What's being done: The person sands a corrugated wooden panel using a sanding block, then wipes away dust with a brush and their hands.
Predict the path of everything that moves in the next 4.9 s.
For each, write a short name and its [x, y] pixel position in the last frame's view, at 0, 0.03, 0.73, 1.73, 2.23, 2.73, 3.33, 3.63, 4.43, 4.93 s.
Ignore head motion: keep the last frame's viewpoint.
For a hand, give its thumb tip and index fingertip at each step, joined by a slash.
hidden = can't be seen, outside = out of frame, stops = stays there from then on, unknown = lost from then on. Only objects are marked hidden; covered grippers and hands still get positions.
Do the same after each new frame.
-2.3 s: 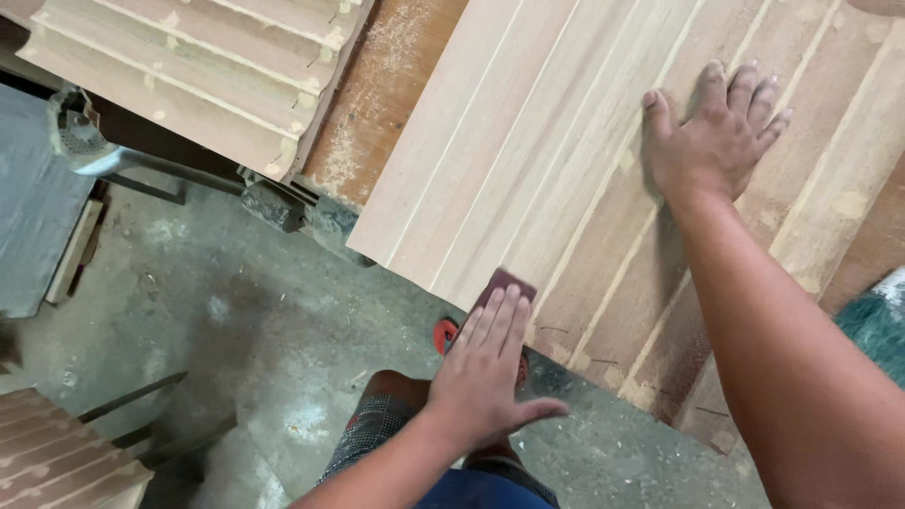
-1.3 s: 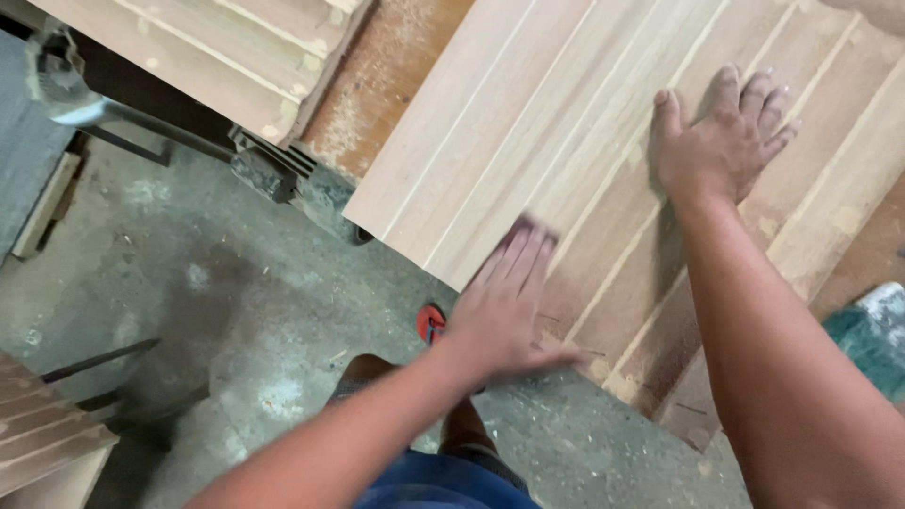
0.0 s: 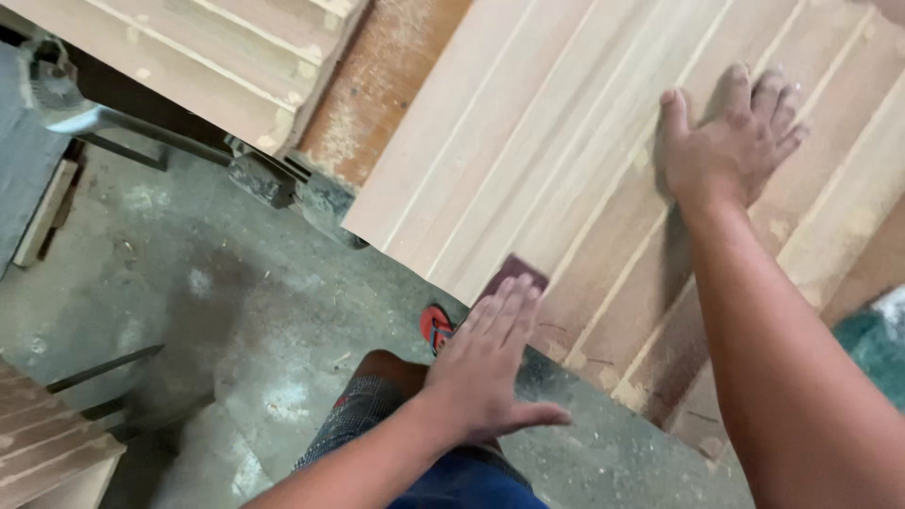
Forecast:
maroon sandpaper sanding block: [506, 291] [501, 296] [573, 188] [580, 180] [584, 177] [565, 177] [566, 171] [507, 241] [489, 282] [482, 282]
left hand: [579, 411]/[539, 278] [567, 427]/[527, 295] [661, 295]/[605, 180] [703, 192]/[673, 110] [561, 79]/[537, 8] stops
right hand: [669, 96]/[732, 72] [669, 96]/[733, 71] [670, 94]/[729, 72] [668, 100]/[732, 74] [561, 181]/[595, 140] [545, 185]/[580, 145] [552, 159]/[584, 129] [423, 226]/[517, 208] [408, 292]/[500, 251] [400, 308]/[491, 254]

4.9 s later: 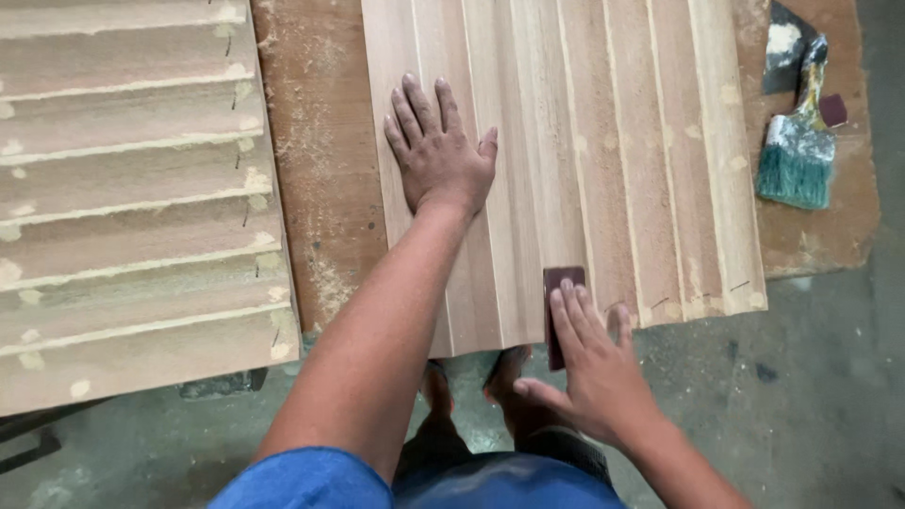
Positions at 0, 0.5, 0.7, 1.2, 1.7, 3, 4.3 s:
maroon sandpaper sanding block: [566, 317] [566, 320] [553, 197] [556, 206] [551, 183] [557, 239] [557, 222]
right hand: [516, 385]/[556, 292] [512, 391]/[556, 292] [486, 267]/[541, 165] [496, 256]/[542, 183] [488, 240]/[541, 150] [493, 301]/[543, 206] [493, 290]/[542, 187]

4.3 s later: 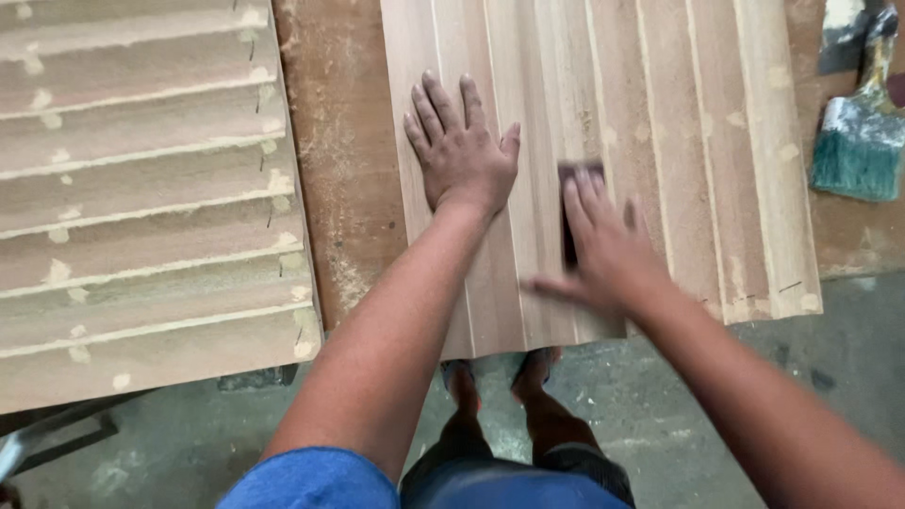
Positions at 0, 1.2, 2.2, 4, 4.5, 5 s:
maroon sandpaper sanding block: [583, 215] [588, 221] [581, 124] [545, 175] [603, 154] [614, 116]
left hand: [514, 125]/[462, 76] [515, 127]/[464, 76] [515, 123]/[463, 74] [561, 160]/[546, 141] [618, 141]/[606, 89] [689, 159]/[615, 81]
right hand: [515, 287]/[566, 178] [521, 299]/[572, 190] [522, 180]/[568, 98] [630, 45]/outside [624, 55]/outside [637, 47]/outside

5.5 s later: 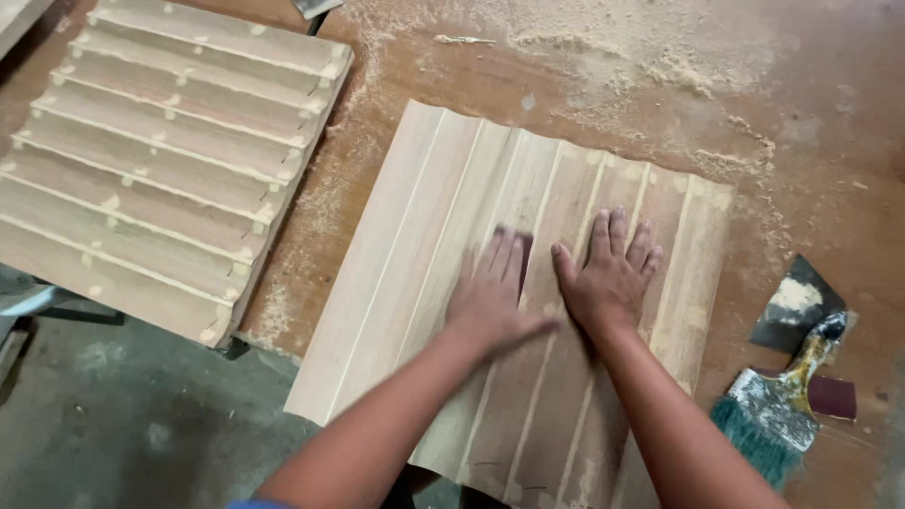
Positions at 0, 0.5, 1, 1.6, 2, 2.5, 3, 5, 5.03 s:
maroon sandpaper sanding block: [511, 264] [470, 379] [490, 310] [463, 379] [483, 322] [487, 315] [511, 231] hidden hidden
left hand: [567, 334]/[520, 249] [546, 470]/[495, 369] [565, 391]/[508, 300] [546, 462]/[489, 362] [567, 399]/[507, 312] [559, 398]/[504, 300] [567, 290]/[522, 225] unknown

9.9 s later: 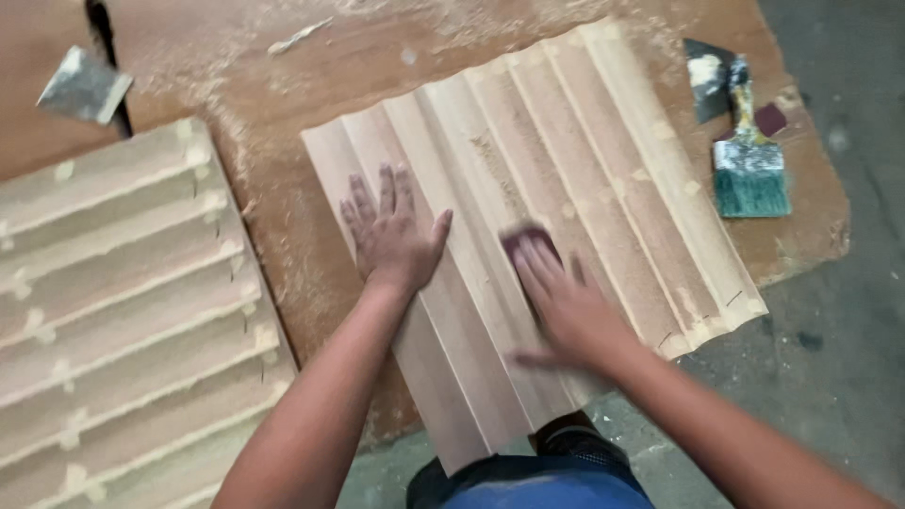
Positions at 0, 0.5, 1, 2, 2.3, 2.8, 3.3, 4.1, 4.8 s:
maroon sandpaper sanding block: [537, 266] [529, 253] [516, 221] [569, 328] [533, 252] [541, 271] [551, 282] [555, 303] [554, 304]
right hand: [507, 362]/[516, 261] [495, 346]/[504, 253] [483, 283]/[494, 212] [525, 419]/[539, 321] [461, 302]/[498, 232] [467, 332]/[507, 247] [481, 356]/[516, 258] [491, 385]/[525, 282] [492, 385]/[520, 280]

